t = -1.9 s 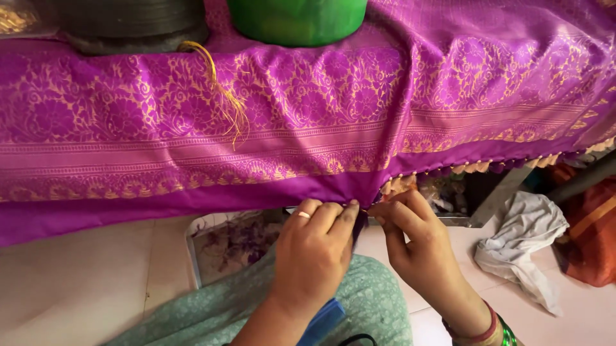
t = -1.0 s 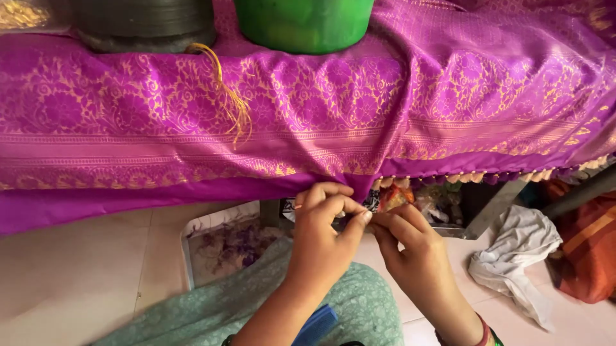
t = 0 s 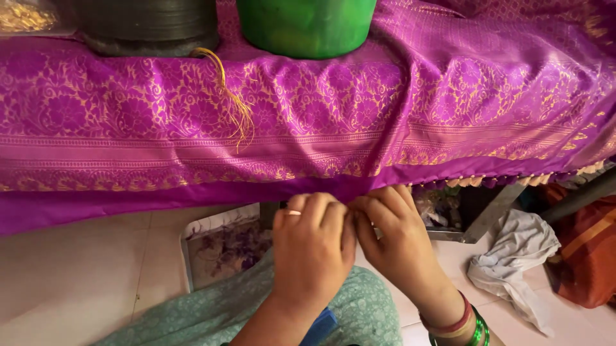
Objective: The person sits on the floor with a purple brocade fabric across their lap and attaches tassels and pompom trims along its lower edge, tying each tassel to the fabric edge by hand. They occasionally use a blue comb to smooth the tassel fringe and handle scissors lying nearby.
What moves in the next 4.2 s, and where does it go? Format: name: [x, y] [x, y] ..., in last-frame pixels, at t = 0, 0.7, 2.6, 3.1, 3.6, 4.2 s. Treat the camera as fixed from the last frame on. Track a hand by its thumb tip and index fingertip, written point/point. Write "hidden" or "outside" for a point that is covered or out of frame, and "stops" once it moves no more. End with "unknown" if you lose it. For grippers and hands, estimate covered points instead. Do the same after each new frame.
purple brocade fabric: [308, 123] [306, 118] [324, 123] [319, 122] [314, 124] [310, 119]
black-handled scissors: hidden hidden [419, 332] [419, 275] [460, 260] [429, 226]
purple thread bundle with needle: hidden [345, 243] hidden hidden [338, 232] hidden
left hand: [350, 218]/[344, 213] [344, 211]/[342, 207] [345, 222]/[342, 221] [343, 220]/[341, 219] [353, 205]/[352, 195] [345, 212]/[356, 218]
right hand: [357, 216]/[355, 201] [377, 214]/[380, 212] outside [465, 332]/[462, 314] [504, 314]/[495, 289] [465, 278]/[465, 237]

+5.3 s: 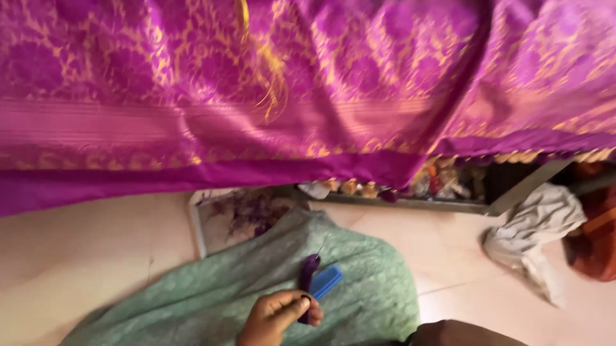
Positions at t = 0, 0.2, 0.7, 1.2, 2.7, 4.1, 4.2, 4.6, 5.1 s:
purple brocade fabric: [351, 86] [351, 86] [351, 86] [351, 86] [351, 86] [374, 99] [379, 99] [366, 98] [375, 97]
black-handled scissors: [371, 321] [357, 338] [357, 338] [357, 338] hidden hidden [402, 338] [430, 264] [409, 312]
purple thread bundle with needle: [307, 279] [296, 287] [270, 264] [294, 223] [361, 253] [346, 263] stops
left hand: [305, 302]/[314, 306] [282, 317]/[292, 317] [227, 267]/[240, 263] [269, 255]/[263, 236] [339, 269]/[339, 253] [348, 193]/[353, 200] [351, 199]/[356, 202] [352, 214]/[350, 209] [358, 209]/[355, 203]
right hand: outside [366, 295]/[361, 292] [325, 248]/[321, 242] [345, 234]/[344, 227] [377, 265]/[382, 259] unknown

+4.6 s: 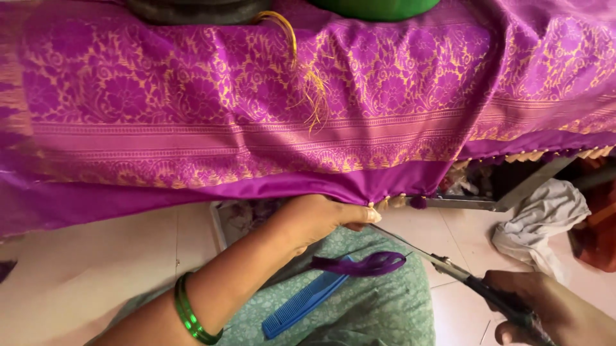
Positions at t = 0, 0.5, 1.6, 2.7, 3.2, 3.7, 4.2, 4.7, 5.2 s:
purple brocade fabric: [385, 104] [391, 103] [385, 113] [393, 117] stops
black-handled scissors: [447, 266] [427, 312] [379, 333] stops
purple thread bundle with needle: [361, 264] [361, 264] [514, 235] hidden hidden hidden hidden hidden [354, 246]
left hand: [374, 217]/[371, 212] [379, 212]/[375, 207] [368, 233]/[373, 237] [357, 221]/[360, 207] [364, 228]/[369, 217] [362, 230]/[374, 224] [366, 230]/[376, 224] [358, 216]/[375, 227] [355, 213]/[366, 205]
right hand: [501, 323]/[495, 279] outside/[462, 331] [553, 257]/[552, 252] [380, 230]/[374, 227] [382, 232]/[377, 228] [384, 232]/[378, 228] [389, 229]/[380, 230] [371, 240]/[369, 229] [379, 225]/[392, 220]

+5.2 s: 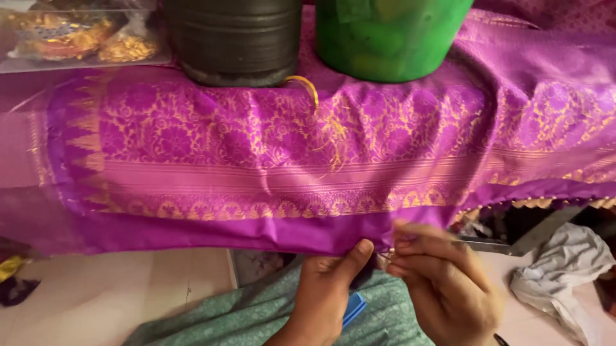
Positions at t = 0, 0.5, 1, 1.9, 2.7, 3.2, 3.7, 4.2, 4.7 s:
purple brocade fabric: [397, 154] [398, 150] [400, 149] [383, 151] [395, 147] [386, 150] [396, 146] [395, 149] [400, 142]
blue comb: [351, 309] [351, 309] [351, 309] [351, 309] [351, 309] [314, 329] [442, 244] [431, 275] [434, 240]
purple thread bundle with needle: [364, 276] [364, 272] [452, 204] [351, 266] [355, 262] [341, 270] [359, 260] [349, 271] [353, 266]
left hand: [365, 245]/[375, 238] [366, 241]/[385, 243] [360, 228]/[372, 227] [358, 250]/[365, 248] [364, 237]/[364, 228] [357, 230]/[360, 225] [361, 230]/[370, 239] [359, 233]/[366, 237] [360, 230]/[365, 228]
right hand: [387, 257]/[398, 253] [417, 218]/[417, 219] [565, 188]/[557, 198] [367, 333]/[348, 329] [373, 255]/[367, 256] [320, 345]/[309, 334] [417, 280]/[390, 254] [413, 276]/[392, 272] [411, 261]/[389, 253]

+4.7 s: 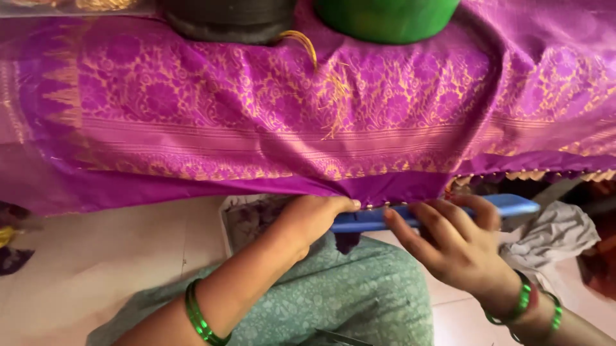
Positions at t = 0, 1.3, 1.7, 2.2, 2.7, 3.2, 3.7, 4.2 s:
purple brocade fabric: [399, 115] [397, 129] [403, 127] [387, 130] [393, 133] [390, 130] [394, 131] [386, 128]
blue comb: [433, 213] [336, 268] stops
left hand: [355, 205]/[360, 203] [357, 216]/[360, 216] [354, 217]/[347, 205] [354, 217]/[362, 221] [361, 222]/[362, 220] [359, 222]/[361, 225] [354, 221]/[358, 221] [352, 222]/[362, 223]
right hand: [406, 236]/[383, 227] [357, 233]/[357, 218] [361, 225]/[354, 222] [408, 197]/[410, 190] [387, 137]/[379, 127] [393, 105]/[392, 83] [346, 94]/[349, 92] [378, 265]/[379, 263]

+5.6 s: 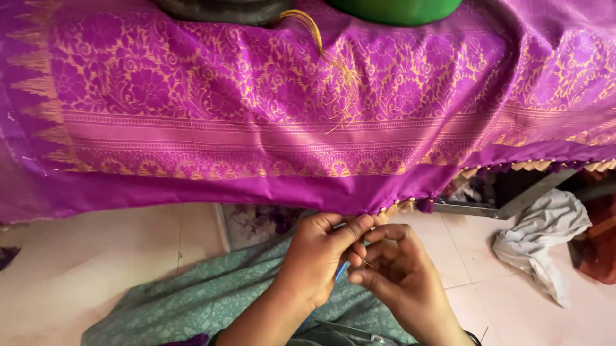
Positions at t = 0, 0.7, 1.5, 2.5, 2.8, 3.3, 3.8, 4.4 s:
purple thread bundle with needle: hidden [344, 249] hidden [329, 260] [326, 242] [337, 252] hidden hidden
left hand: [366, 221]/[375, 223] [359, 233]/[361, 233] [349, 222]/[348, 222] [344, 221]/[344, 217] [350, 229]/[349, 223] [350, 222]/[351, 220] [351, 225]/[351, 221] [350, 228]/[352, 214]
right hand: [360, 278]/[369, 243] [370, 224]/[362, 212] [363, 209]/[361, 190] [389, 251]/[375, 246] [357, 216]/[343, 207] [371, 215]/[373, 200] [384, 242]/[371, 237] [361, 208]/[356, 192]

